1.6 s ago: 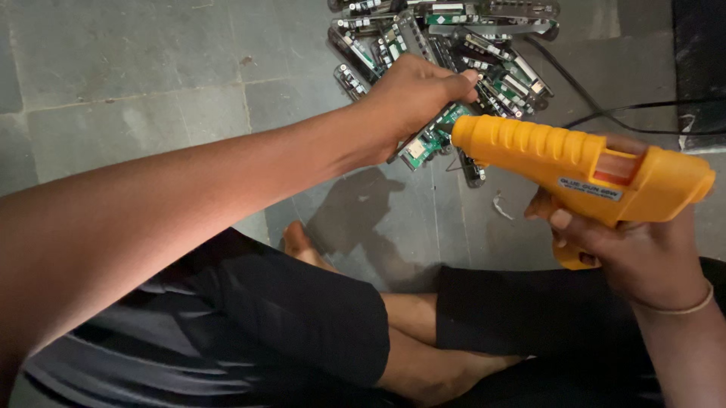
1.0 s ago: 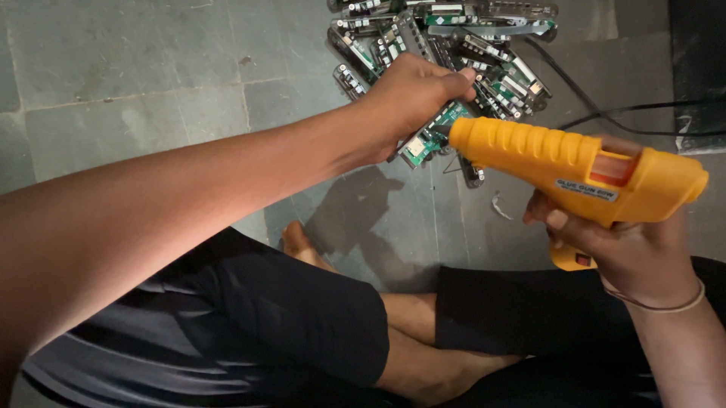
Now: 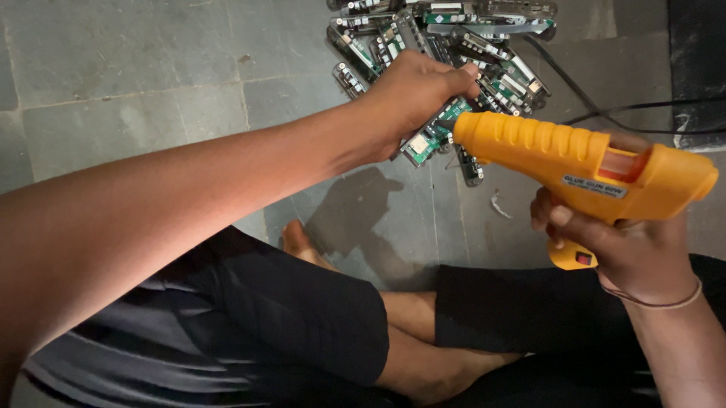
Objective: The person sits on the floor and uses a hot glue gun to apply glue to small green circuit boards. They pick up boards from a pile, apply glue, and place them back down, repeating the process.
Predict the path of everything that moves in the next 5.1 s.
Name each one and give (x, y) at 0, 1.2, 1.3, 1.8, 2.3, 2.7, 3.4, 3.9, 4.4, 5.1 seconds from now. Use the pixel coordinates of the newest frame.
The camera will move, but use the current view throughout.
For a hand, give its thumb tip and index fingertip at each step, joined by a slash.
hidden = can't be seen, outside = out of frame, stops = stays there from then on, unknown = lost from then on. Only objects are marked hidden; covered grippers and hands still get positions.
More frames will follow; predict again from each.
yellow hot glue gun: (593, 172) (601, 148) (593, 154) (585, 168) (583, 174) (586, 168) (595, 165) (603, 157) (605, 153) (600, 150)
right hand: (551, 206)/(569, 149) (606, 184)/(568, 137) (595, 186)/(560, 142) (553, 199)/(559, 146) (554, 204)/(571, 147) (555, 199)/(577, 142) (559, 194)/(580, 138) (571, 189)/(572, 141) (578, 183)/(568, 139) (629, 169)/(571, 151)

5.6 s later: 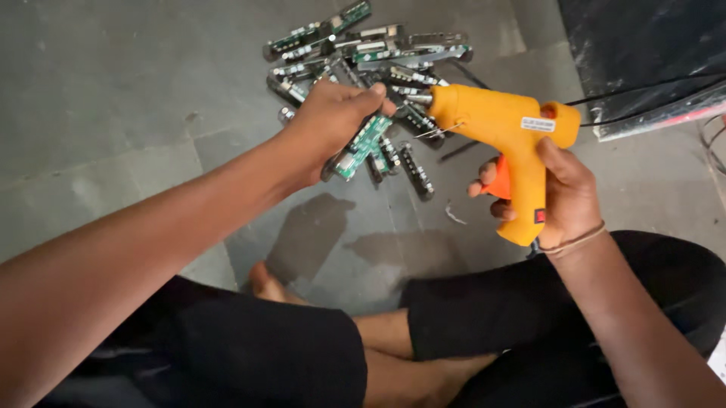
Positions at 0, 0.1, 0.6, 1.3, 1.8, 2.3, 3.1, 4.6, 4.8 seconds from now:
yellow hot glue gun: (513, 131) (516, 126) (608, 124) (592, 182) stops
green circuit board module: (362, 146) (361, 144) (349, 138) (341, 129) (343, 141) (350, 152) (332, 151) (332, 151) (325, 158)
green circuit board module: (415, 171) (415, 171) (415, 171) (415, 171) (417, 158) (413, 139) (426, 132) (365, 130) (312, 173)
green circuit board module: (389, 153) (389, 153) (389, 153) (389, 153) (389, 153) (389, 153) (389, 153) (389, 153) (386, 138)
left hand: (384, 89)/(393, 117) (382, 91)/(392, 118) (369, 86)/(378, 111) (340, 83)/(344, 97) (333, 100)/(336, 108) (356, 109)/(362, 119) (428, 98)/(419, 112) (352, 85)/(366, 93) (329, 126)/(340, 131)
right hand: (551, 141)/(493, 145) (554, 131)/(498, 144) (616, 131)/(605, 121) (614, 194)/(615, 152) (429, 167)/(433, 154) (428, 152)/(423, 140) (440, 164)/(435, 139) (423, 130)/(417, 130) (387, 161)/(401, 141)

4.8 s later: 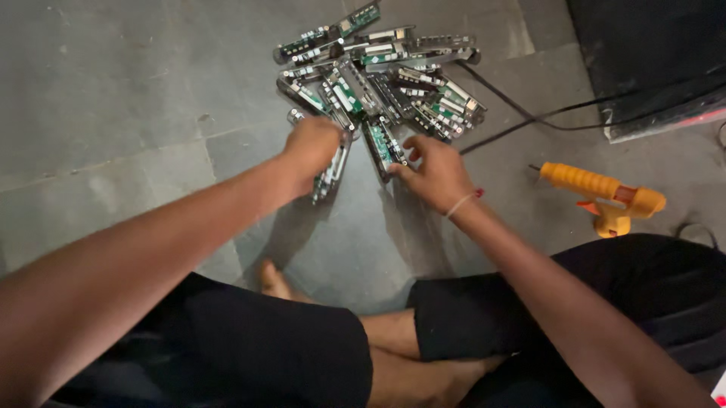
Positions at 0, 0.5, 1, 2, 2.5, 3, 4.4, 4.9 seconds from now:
green circuit board module: (337, 168) (332, 223) (346, 231) (356, 255) stops
green circuit board module: (322, 181) (309, 229) (330, 240) (332, 254) stops
green circuit board module: (396, 148) (421, 253) stops
green circuit board module: (380, 148) (380, 148) (382, 172) (385, 238) stops
green circuit board module: (297, 118) (297, 118) (297, 118) (297, 118) (297, 118) (326, 196) (348, 211) (348, 211)
green circuit board module: (345, 93) (345, 93) (345, 93) (345, 93) (345, 93) (345, 93) (362, 191) (342, 195)
left hand: (340, 135)/(349, 140) (358, 188)/(350, 186) (360, 202)/(355, 199) (334, 208)/(332, 197) (254, 118)/(260, 120) (285, 116)/(288, 113) (362, 202)/(362, 187) (344, 111)/(332, 112)
right hand: (395, 170)/(410, 151) (427, 215)/(431, 206) (400, 184)/(397, 167) (398, 214)/(390, 206) (354, 213)/(364, 204) (363, 209)/(365, 198) (411, 146)/(416, 139) (376, 134)/(397, 117)

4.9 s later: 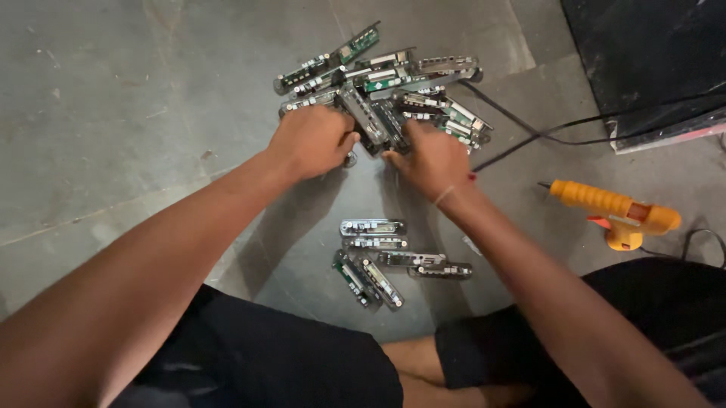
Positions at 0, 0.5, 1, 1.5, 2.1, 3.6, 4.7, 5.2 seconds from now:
green circuit board module: (399, 153) (407, 226) (412, 238) (412, 238) (412, 238) (412, 238) hidden hidden
green circuit board module: hidden (433, 150) (424, 166) (421, 225) (421, 225) hidden hidden hidden
green circuit board module: hidden hidden hidden (438, 139) (441, 158) (424, 220) stops
green circuit board module: hidden hidden hidden hidden (380, 209) (363, 223) (363, 223) hidden
green circuit board module: (313, 142) (313, 142) (313, 142) (313, 142) (313, 142) (324, 169) (358, 185) (358, 185)
left hand: (358, 137)/(346, 139) (347, 148)/(355, 131) (344, 165)/(373, 141) (361, 163)/(372, 157) (402, 196)/(388, 187) (324, 152)/(315, 140) (334, 149)/(331, 118) (371, 173)/(368, 170)
right hand: (389, 157)/(409, 138) (428, 240)/(434, 233) (439, 178)/(447, 173) (455, 155)/(461, 141) (462, 174)/(463, 167) (411, 144)/(417, 134) (433, 155)/(432, 151) (391, 142)/(396, 130)

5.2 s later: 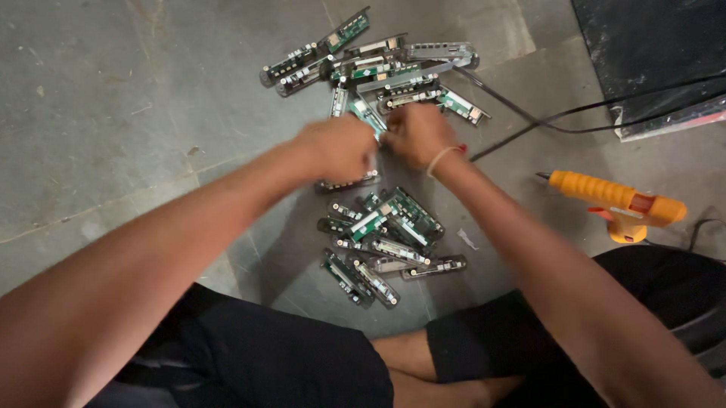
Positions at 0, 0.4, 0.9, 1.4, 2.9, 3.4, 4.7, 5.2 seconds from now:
green circuit board module: (349, 181) (349, 181) (349, 181) (365, 199) hidden hidden hidden hidden
green circuit board module: (369, 118) (394, 221) (403, 230) hidden hidden hidden hidden hidden
green circuit board module: (339, 103) (336, 109) (364, 152) (417, 204) hidden hidden hidden hidden
green circuit board module: (417, 119) (417, 119) (417, 119) (417, 119) (363, 175) (364, 168) stops
green circuit board module: hidden (412, 88) (412, 88) (412, 88) (412, 88) (412, 88) (390, 116) (394, 156)
left hand: (361, 167)/(358, 164) (340, 134)/(317, 116) (332, 163)/(337, 157) (327, 193)/(337, 192) (340, 152)/(354, 130) (340, 163)/(349, 154) (330, 145)/(341, 134) (338, 127)/(343, 101)
right hand: (382, 136)/(387, 124) (425, 231)/(416, 215) (452, 187)/(442, 174) (446, 125)/(430, 104) (378, 174)/(364, 160) (362, 96)/(358, 96) (409, 125)/(404, 119) (390, 71)/(380, 54)

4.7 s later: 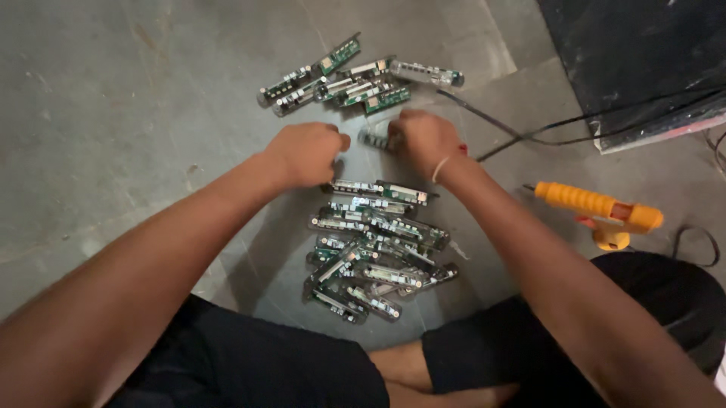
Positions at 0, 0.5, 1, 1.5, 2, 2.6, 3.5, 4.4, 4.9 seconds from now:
green circuit board module: (380, 138) (385, 176) (385, 176) (385, 176) hidden hidden hidden hidden hidden
green circuit board module: (386, 100) (375, 107) (372, 113) (371, 115) (380, 187) hidden hidden hidden hidden
green circuit board module: (427, 74) (427, 74) (427, 74) (427, 74) (427, 74) (427, 74) (399, 101) hidden hidden
green circuit board module: hidden hidden (412, 89) (412, 89) (412, 89) (383, 171) stops
green circuit board module: hidden hidden (343, 89) (343, 89) (343, 89) (343, 89) (343, 89) (350, 107) (369, 125)
left hand: (324, 167)/(334, 155) (331, 149)/(336, 124) (315, 133)/(321, 103) (351, 187)/(367, 186) (365, 177)/(364, 169) (348, 150)/(355, 146) (313, 119)/(316, 107) (319, 136)/(330, 116) (288, 124)/(285, 97)
right hand: (400, 146)/(395, 140) (380, 96)/(371, 81) (401, 139)/(394, 135) (389, 117)/(387, 106) (399, 145)/(400, 137) (411, 162)/(399, 155) (420, 105)/(414, 99) (371, 106)/(357, 85) (389, 121)/(389, 115)

